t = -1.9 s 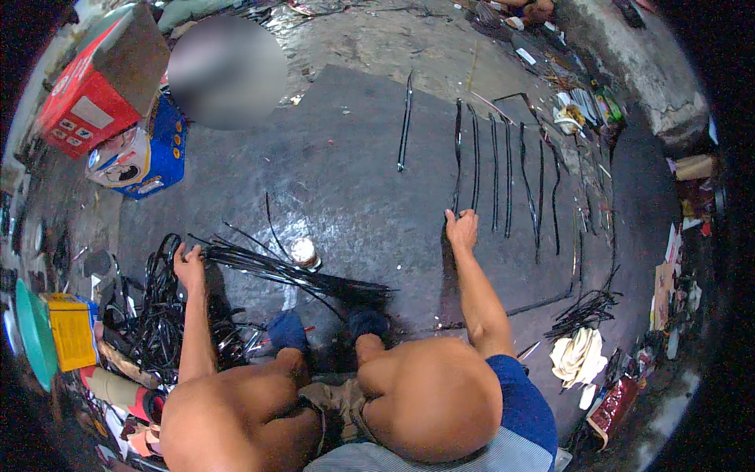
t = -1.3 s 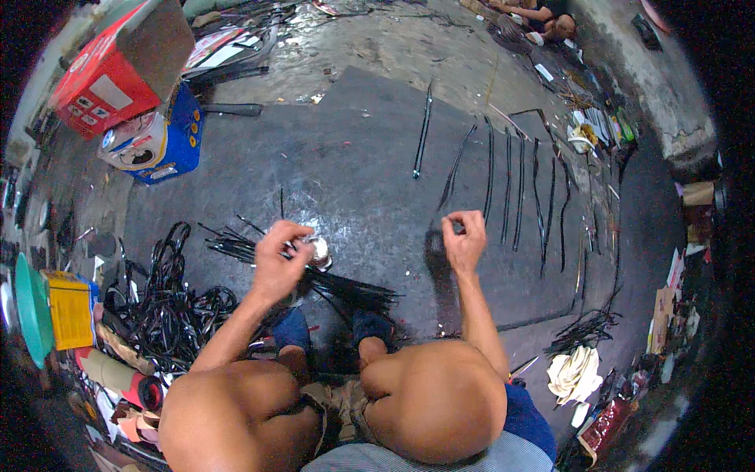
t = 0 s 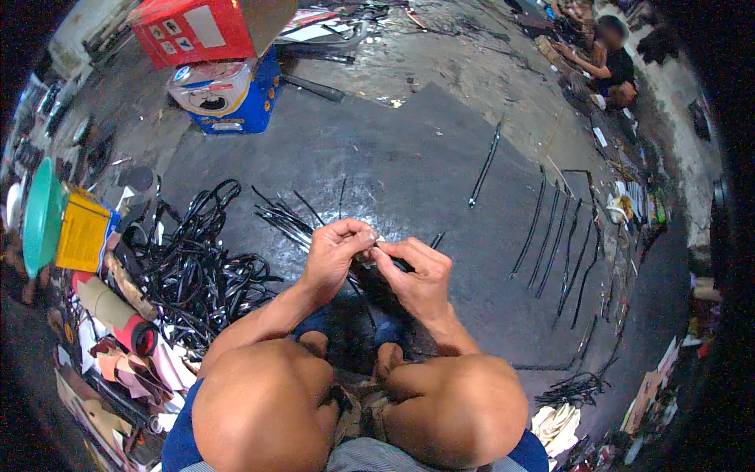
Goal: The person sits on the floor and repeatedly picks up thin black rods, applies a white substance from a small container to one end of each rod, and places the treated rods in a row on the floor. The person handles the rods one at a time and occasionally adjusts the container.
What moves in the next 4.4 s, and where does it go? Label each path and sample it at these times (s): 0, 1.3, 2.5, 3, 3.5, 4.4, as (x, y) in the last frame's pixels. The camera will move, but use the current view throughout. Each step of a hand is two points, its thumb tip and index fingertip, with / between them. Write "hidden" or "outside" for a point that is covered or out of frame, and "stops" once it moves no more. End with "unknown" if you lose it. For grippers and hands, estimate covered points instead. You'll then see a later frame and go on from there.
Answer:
thin black strip: (401, 263) (359, 277) hidden hidden hidden hidden
thin black strip: (533, 222) (533, 222) (441, 237) (383, 255) (386, 261) (356, 280)
left hand: (368, 232)/(371, 230) (260, 211)/(260, 217) (396, 260)/(397, 249) (360, 231)/(361, 228) (354, 226)/(356, 226) (264, 202)/(263, 210)
right hand: (378, 254)/(383, 248) (428, 330)/(424, 326) (406, 261)/(409, 257) (364, 256)/(373, 240) (365, 254)/(368, 245) (433, 343)/(434, 341)

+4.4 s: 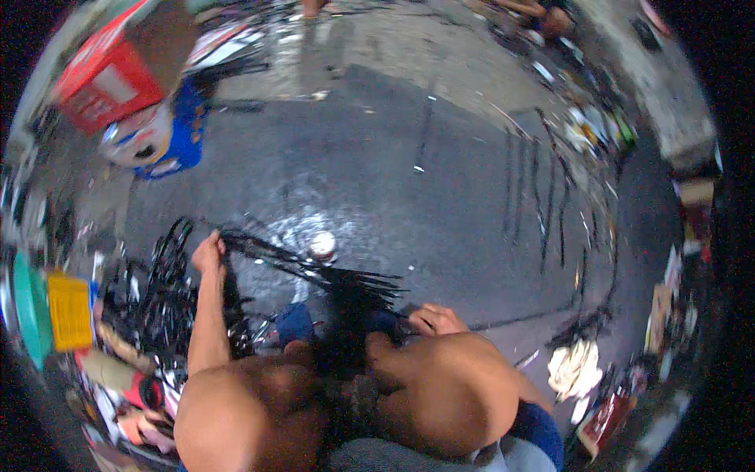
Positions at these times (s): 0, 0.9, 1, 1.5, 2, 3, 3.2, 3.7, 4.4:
thin black strip: (508, 186) (499, 177) (494, 185) (351, 265) (316, 267) (310, 288) hidden hidden hidden
thin black strip: (520, 191) (520, 191) (520, 191) (520, 191) (520, 191) (520, 191) (520, 191) (516, 185) (371, 269)
left hand: (213, 232)/(213, 240) (231, 226)/(225, 212) (257, 226)/(255, 211) (333, 255)/(332, 249) (307, 242)/(311, 240) (211, 249)/(211, 257) (218, 247)/(219, 255) (205, 241)/(194, 233) (344, 262)/(344, 254)
right hand: (411, 322)/(412, 319) (485, 227)/(492, 225) (476, 227)/(483, 225) (333, 267)/(339, 254) (313, 257)/(312, 248) (406, 325)/(408, 320) (416, 312)/(426, 312) (503, 238)/(510, 242) (347, 270)/(349, 259)

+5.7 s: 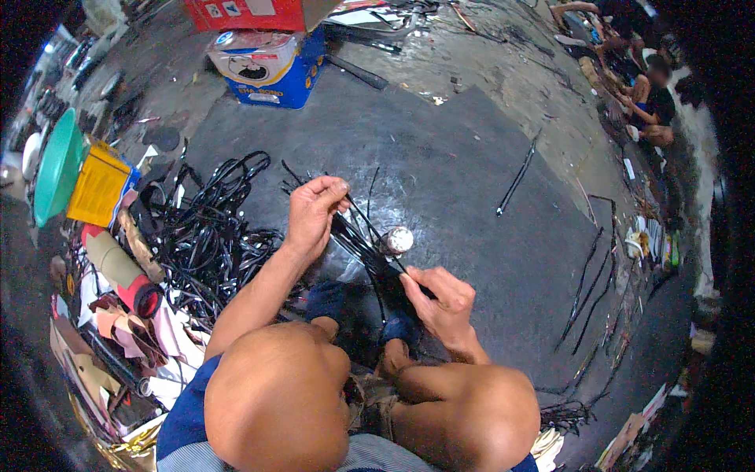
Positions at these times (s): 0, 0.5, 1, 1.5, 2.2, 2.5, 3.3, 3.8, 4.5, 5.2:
thin black strip: (380, 240) (366, 267) hidden hidden hidden hidden hidden hidden hidden hidden
thin black strip: (583, 277) (583, 277) (583, 277) (579, 281) (483, 271) (485, 275) (484, 311) stops
thin black strip: (591, 291) (591, 291) (591, 291) (590, 296) (485, 282) (484, 283) (437, 259) (429, 254) (393, 249) (378, 279)
left hand: (341, 185)/(344, 187) (279, 178)/(277, 182) (261, 178)/(261, 188) (277, 174)/(274, 161) (426, 271)/(422, 271) (423, 271)/(421, 276) (415, 235)/(416, 231) (400, 234)/(402, 228) (358, 202)/(360, 199) (282, 187)/(281, 193)
right hand: (405, 277)/(411, 271) (435, 345)/(441, 341) (484, 333)/(487, 337) (549, 341)/(553, 342) (426, 298)/(432, 293) (431, 311)/(436, 306) (408, 256)/(420, 230) (407, 248)/(416, 235) (407, 272)/(410, 265) (444, 349)/(447, 345)

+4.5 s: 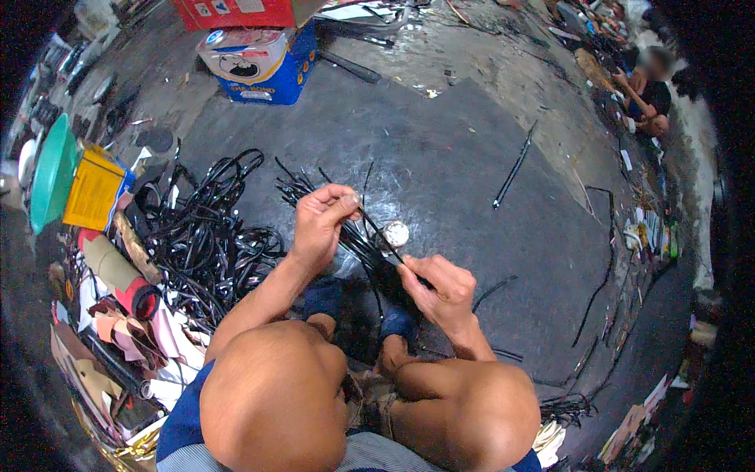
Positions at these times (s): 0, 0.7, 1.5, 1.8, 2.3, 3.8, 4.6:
thin black strip: (481, 300) (481, 300) (458, 269) (424, 273) (425, 269) hidden hidden
thin black strip: (389, 245) (380, 276) hidden hidden hidden hidden hidden
thin black strip: (597, 291) (597, 291) (597, 291) (597, 291) (597, 291) (597, 291) (548, 300)
left hand: (353, 198)/(355, 195) (278, 185)/(278, 190) (406, 246)/(408, 235) (411, 253)/(411, 250) (403, 241)/(404, 237) (265, 192)/(258, 181) (404, 260)/(416, 245)
right hand: (404, 268)/(408, 261) (443, 345)/(446, 341) (453, 263)/(456, 257) (406, 270)/(417, 259) (409, 254)/(412, 245) (550, 336)/(557, 341) (488, 293)/(483, 282)

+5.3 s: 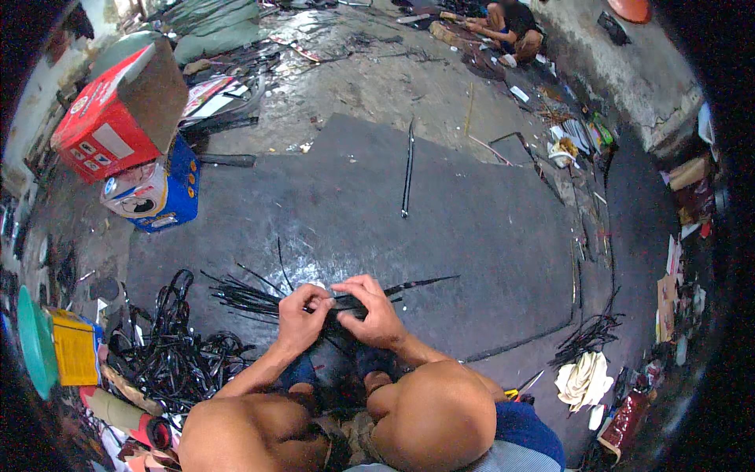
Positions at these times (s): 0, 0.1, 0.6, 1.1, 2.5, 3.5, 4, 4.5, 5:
thin black strip: (395, 289) (391, 298) (335, 306) (300, 304) hidden hidden hidden hidden hidden
thin black strip: (408, 170) (408, 170) (408, 170) (408, 170) (408, 170) (388, 282) (378, 287) (355, 289) (307, 315)
left hand: (329, 299)/(325, 298) (324, 295)/(319, 296) (311, 294)/(311, 289) (268, 272)/(270, 270) (226, 289)/(222, 290) (362, 291)/(362, 280) (341, 288)/(339, 283) (304, 280)/(305, 278) (221, 279)/(223, 279)
right hand: (340, 310)/(339, 287) (330, 314)/(329, 289) (318, 300)/(318, 290) (315, 308)/(314, 301) (411, 224)/(418, 227) (370, 299)/(373, 294) (344, 306)/(347, 290) (315, 299)/(315, 291) (368, 344)/(367, 339)

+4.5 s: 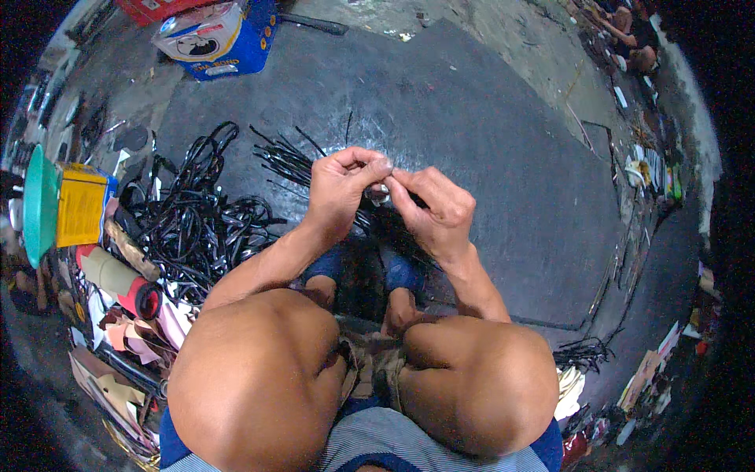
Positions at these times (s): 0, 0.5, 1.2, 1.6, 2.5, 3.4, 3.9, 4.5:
bundle of thin black strips: (301, 171) (301, 171) (301, 171) (357, 203) (509, 303) hidden hidden hidden
thin black strip: (413, 195) (351, 203) (354, 223) hidden hidden hidden hidden hidden
left hand: (384, 161)/(385, 160) (273, 138)/(275, 139) (274, 154)/(270, 156) (291, 193)/(280, 176) (314, 242)/(314, 232) (351, 220)/(348, 203) (315, 230)/(313, 206) (344, 303)/(352, 280)
right hand: (393, 186)/(398, 177) (419, 258)/(421, 252) (444, 286)/(454, 286) (377, 251)/(403, 206) (468, 317)/(473, 307) (578, 395)/(576, 397) (535, 309)/(505, 279) (433, 295)/(425, 279)

